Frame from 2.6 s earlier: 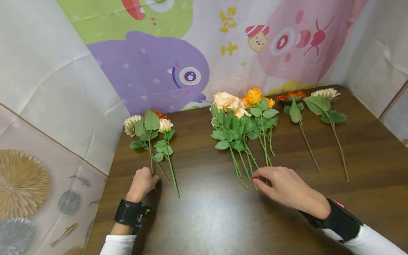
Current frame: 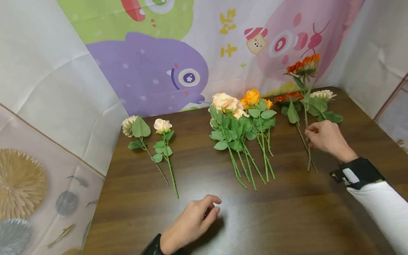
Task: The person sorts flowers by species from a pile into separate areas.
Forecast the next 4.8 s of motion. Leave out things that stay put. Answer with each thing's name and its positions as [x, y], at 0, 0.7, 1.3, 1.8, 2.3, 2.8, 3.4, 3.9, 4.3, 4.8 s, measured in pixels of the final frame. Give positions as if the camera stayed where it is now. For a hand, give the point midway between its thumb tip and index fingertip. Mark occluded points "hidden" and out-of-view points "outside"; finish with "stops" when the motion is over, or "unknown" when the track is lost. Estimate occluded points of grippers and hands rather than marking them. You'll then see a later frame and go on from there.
orange-red sunflower stem: [305, 105] [299, 119] [299, 121] [297, 123] stops
cream sunflower stem: [143, 143] [143, 143] [143, 143] [143, 143] [143, 143] [143, 143] [139, 132] [176, 124] [216, 138] [252, 120]
left hand: [217, 202] [214, 203] [211, 204] [209, 205] [171, 181] [157, 170] [156, 167] [192, 175] [218, 193] [218, 193]
right hand: [298, 133] [301, 145] [299, 149] [294, 152] unknown

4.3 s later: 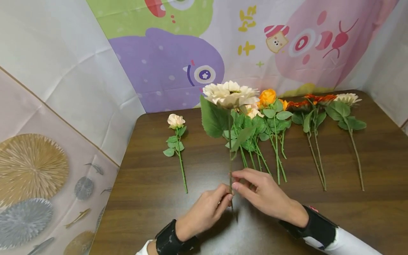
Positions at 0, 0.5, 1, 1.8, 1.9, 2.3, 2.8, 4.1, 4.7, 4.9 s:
cream sunflower stem: [229, 138] [268, 123] [352, 121] [350, 132] [348, 136] stops
pale peach rose: [179, 147] [179, 147] [179, 147] [179, 147] [179, 147] [179, 147] [179, 147] [186, 144] [233, 136] [240, 137]
left hand: [228, 193] [228, 193] [219, 193] [218, 194] [219, 194] [218, 196] [217, 196] [188, 183] [227, 200] [232, 204]
right hand: [229, 179] [266, 163] [347, 140] [350, 158] [350, 162] [349, 163] [349, 155] [246, 179] [227, 157] [232, 159]

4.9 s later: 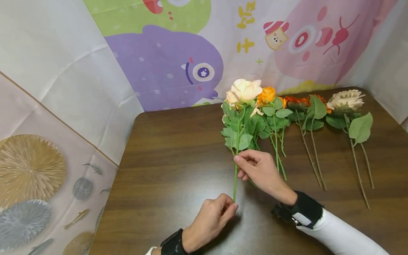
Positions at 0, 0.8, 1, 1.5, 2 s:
pale peach rose: [239, 136] [246, 126] [249, 129] [250, 133] [248, 134]
left hand: [232, 203] [227, 207] [227, 208] [228, 211] [228, 213]
right hand: [231, 157] [243, 138] [245, 141] [250, 147] [252, 148]

